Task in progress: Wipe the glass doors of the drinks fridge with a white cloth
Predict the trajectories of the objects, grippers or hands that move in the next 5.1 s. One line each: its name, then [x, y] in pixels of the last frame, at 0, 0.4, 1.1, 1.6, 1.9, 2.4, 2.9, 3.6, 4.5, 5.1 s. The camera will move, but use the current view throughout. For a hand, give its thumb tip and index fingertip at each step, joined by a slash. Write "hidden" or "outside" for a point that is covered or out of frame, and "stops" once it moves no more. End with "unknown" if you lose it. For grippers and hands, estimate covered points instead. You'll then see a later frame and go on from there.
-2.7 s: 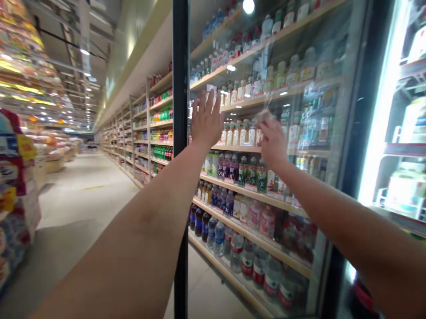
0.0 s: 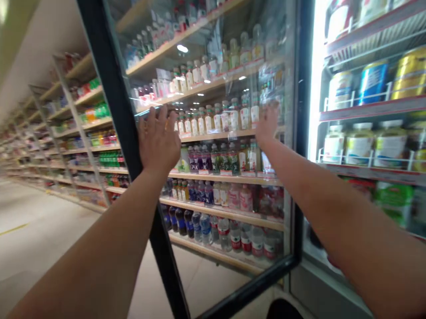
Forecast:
white cloth: [271, 105] [179, 106] [247, 70] [211, 87] [292, 126] [209, 137] [255, 144] [217, 160] [206, 144] [233, 194]
left hand: [179, 133]/[177, 111] [182, 135]/[177, 110] [180, 134]/[175, 111] [179, 134]/[175, 111] [180, 135]/[176, 111] [180, 133]/[177, 112] [180, 132]/[175, 113] [190, 157]/[191, 138] [208, 163]/[214, 142] [223, 205]/[237, 200]
right hand: [262, 114]/[260, 106] [194, 121]/[180, 111] [227, 83]/[225, 73] [223, 107]/[209, 94] [285, 136]/[283, 126] [215, 156]/[205, 144] [258, 162]/[250, 150] [210, 176]/[211, 162] [253, 166]/[255, 152] [253, 166]/[255, 153]

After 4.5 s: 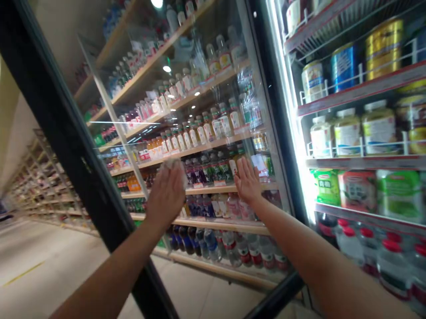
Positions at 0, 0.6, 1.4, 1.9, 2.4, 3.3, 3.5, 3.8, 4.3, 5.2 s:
white cloth: [174, 167] [219, 211] [198, 174] [172, 161] [158, 151] [129, 130] [167, 182] [207, 254] [96, 122] [190, 198]
black-framed glass fridge door: [186, 155] [192, 164] [207, 155] [209, 155] [206, 154] [208, 159] [209, 160] [212, 158] [209, 160] [209, 161]
left hand: [182, 185]/[183, 163] [208, 227]/[223, 217] [191, 195]/[203, 183] [183, 183]/[184, 165] unknown

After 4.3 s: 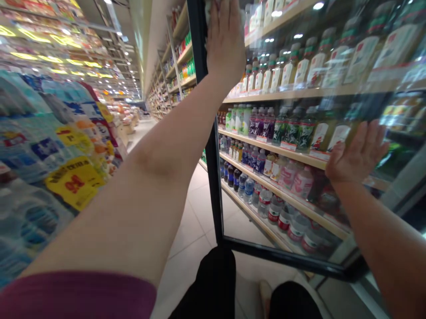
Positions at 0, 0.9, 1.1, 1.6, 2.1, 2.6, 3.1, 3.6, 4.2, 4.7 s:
white cloth: [213, 9] [267, 139] [273, 130] [292, 133] [279, 34] [282, 29] outside [327, 40] [298, 99] [272, 133]
black-framed glass fridge door: [303, 106] [304, 107] [307, 105] [306, 106] [303, 105] [311, 97] [309, 96] [305, 102] stops
left hand: [234, 39]/outside [253, 154]/[270, 145] [254, 148]/[273, 141] [276, 143]/[295, 136] [282, 84]/[293, 60] [278, 90]/[299, 66] [302, 59]/[327, 20] [298, 90]/[322, 72] [274, 124]/[294, 114] [260, 155]/[277, 147]
right hand: [335, 149]/[364, 123] [341, 145]/[367, 123] [340, 145]/[366, 123] [338, 146]/[366, 123] [340, 145]/[366, 123] [338, 145]/[362, 123] [338, 144]/[354, 123] [338, 144]/[356, 123] stops

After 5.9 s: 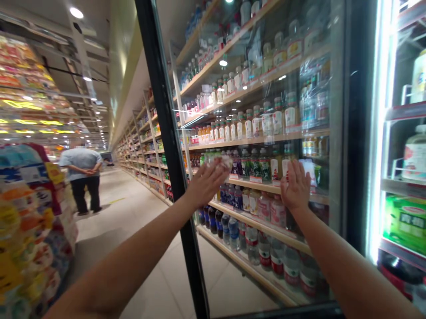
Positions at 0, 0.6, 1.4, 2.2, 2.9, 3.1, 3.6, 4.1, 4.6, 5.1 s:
white cloth: [223, 163] [248, 203] [257, 192] [262, 168] [254, 140] [253, 134] [275, 105] [275, 101] [280, 109] [270, 121]
black-framed glass fridge door: [256, 151] [257, 154] [251, 152] [259, 150] [260, 145] [258, 146] [261, 143] [258, 144] [260, 145] [254, 143]
left hand: [218, 183]/[228, 171] [239, 217]/[251, 211] [245, 207]/[259, 202] [262, 190]/[268, 176] [230, 185]/[225, 168] stops
right hand: [282, 178]/[289, 162] [282, 178]/[288, 162] [282, 177]/[288, 162] [269, 192]/[272, 173] [258, 151]/[254, 135] [250, 153]/[251, 135] [271, 126]/[274, 108] [272, 119]/[274, 102] [275, 128]/[278, 112] [269, 139]/[267, 124]

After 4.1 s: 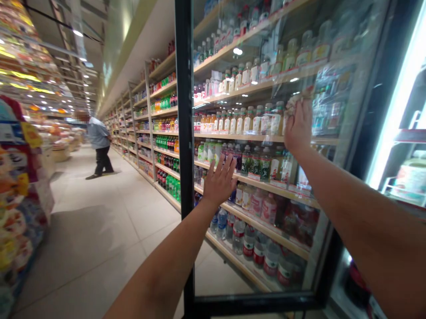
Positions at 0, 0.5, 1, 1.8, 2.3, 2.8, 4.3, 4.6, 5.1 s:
white cloth: [297, 102] [300, 110] [288, 120] [295, 112] [299, 119] [305, 111] [326, 127] [334, 151] [253, 162]
black-framed glass fridge door: [273, 142] [275, 143] [269, 140] [259, 141] [260, 142] [264, 143] [267, 139] stops
right hand: [290, 119]/[295, 103] [291, 129]/[297, 113] [284, 139]/[284, 123] [289, 135]/[291, 119] [292, 142]/[294, 125] [296, 127]/[299, 113] [316, 146]/[323, 129] [319, 166]/[329, 150] [255, 180]/[248, 166]

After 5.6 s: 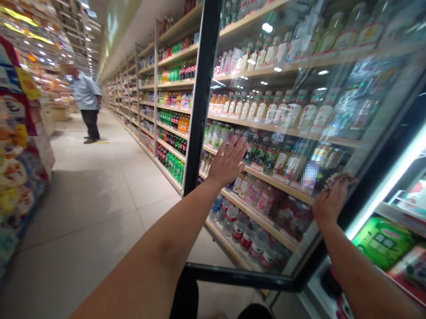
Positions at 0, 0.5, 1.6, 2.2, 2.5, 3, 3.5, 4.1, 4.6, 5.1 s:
white cloth: [338, 180] [261, 164] [247, 187] [360, 140] [287, 102] [279, 74] [291, 72] hidden hidden [298, 64]
black-framed glass fridge door: [290, 133] [287, 129] [286, 130] [283, 131] [280, 127] [275, 131] [274, 128] [266, 131] [263, 136] [271, 131]
left hand: [244, 163]/[248, 144] [244, 162]/[247, 143] [244, 163]/[248, 144] [246, 163]/[249, 144] [245, 163]/[249, 144] [246, 164]/[250, 145] [256, 116]/[264, 87] [255, 115]/[265, 87] [252, 114]/[258, 86] [251, 113]/[259, 88]
right hand: [325, 189]/[335, 176] [261, 181]/[260, 166] [252, 200]/[243, 190] [334, 149]/[351, 137] [281, 124]/[283, 105] [277, 98]/[279, 77] [285, 98]/[289, 77] [290, 68]/[284, 63] unknown

